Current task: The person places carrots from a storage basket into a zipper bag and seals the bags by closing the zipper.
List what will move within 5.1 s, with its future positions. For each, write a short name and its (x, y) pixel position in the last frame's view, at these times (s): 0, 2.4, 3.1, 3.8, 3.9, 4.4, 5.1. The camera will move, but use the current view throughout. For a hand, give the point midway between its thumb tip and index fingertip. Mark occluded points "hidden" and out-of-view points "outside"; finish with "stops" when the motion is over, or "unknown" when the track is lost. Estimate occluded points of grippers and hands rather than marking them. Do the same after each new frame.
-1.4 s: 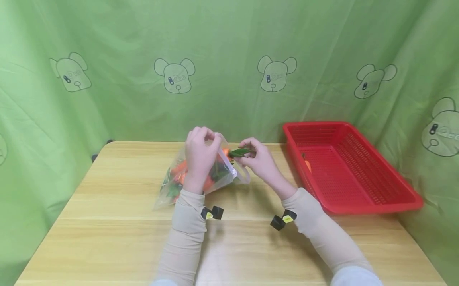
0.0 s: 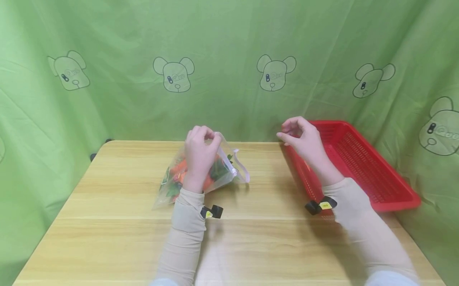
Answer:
orange carrot with green leaves: hidden hidden (311, 161) (317, 145) (318, 143) (320, 132) (293, 131)
right hand: (291, 131) (312, 159) (320, 146) (336, 127) (339, 125) (347, 115) (319, 117)

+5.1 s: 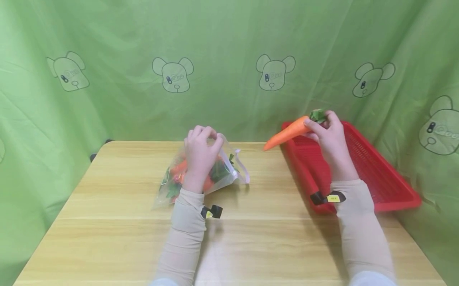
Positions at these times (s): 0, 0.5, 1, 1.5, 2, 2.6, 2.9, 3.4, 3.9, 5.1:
orange carrot with green leaves: (292, 131) (272, 137) (253, 145) (235, 158) (226, 163) (220, 165) (220, 165) (219, 168) stops
right hand: (319, 117) (298, 125) (278, 133) (261, 145) (251, 153) (251, 150) (252, 151) (252, 155) (247, 157) (250, 154)

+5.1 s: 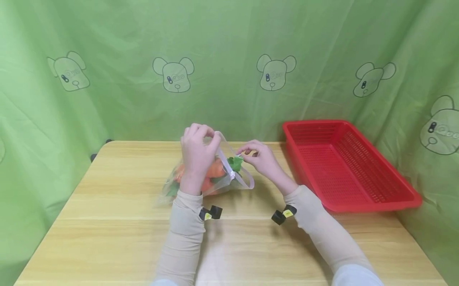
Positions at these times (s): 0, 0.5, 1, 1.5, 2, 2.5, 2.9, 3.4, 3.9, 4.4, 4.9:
clear plastic zipper bag: (207, 172) (210, 169) (218, 161) (217, 152) (217, 142) (217, 136) (221, 132) (221, 148) (218, 156) (219, 161) (220, 162)
left hand: (227, 135) (223, 133) (220, 129) (223, 143) (206, 134) (186, 119) (189, 115) (188, 143) (190, 162) (193, 170) (199, 170)
right hand: (251, 154) (253, 144) (254, 128) (251, 110) (260, 101) (271, 97) (275, 101) (278, 137) (269, 152) (266, 155) (268, 157)

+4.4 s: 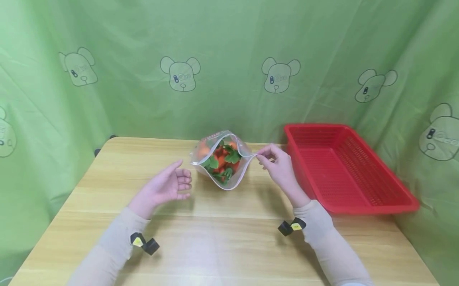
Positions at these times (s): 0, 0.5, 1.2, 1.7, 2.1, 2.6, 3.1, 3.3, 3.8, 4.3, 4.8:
clear plastic zipper bag: (222, 160) (224, 161) (224, 163) (223, 164) (223, 164) (224, 164) (224, 163) (224, 164) (222, 159) (219, 156) (214, 155)
left hand: (197, 167) (203, 167) (203, 168) (203, 168) (203, 168) (203, 171) (205, 175) (204, 174) (198, 169) (190, 163) (185, 160)
right hand: (268, 155) (270, 157) (273, 174) (236, 205) (211, 202) (208, 180) (208, 173) (208, 173) (216, 169) (230, 165) (248, 161)

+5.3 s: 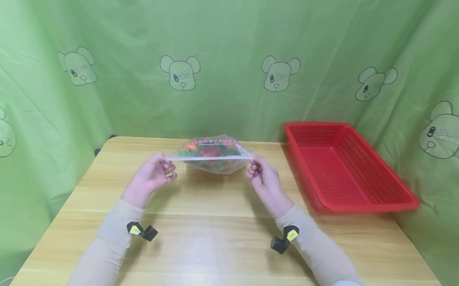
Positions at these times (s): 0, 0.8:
right hand: (264, 158) (280, 157)

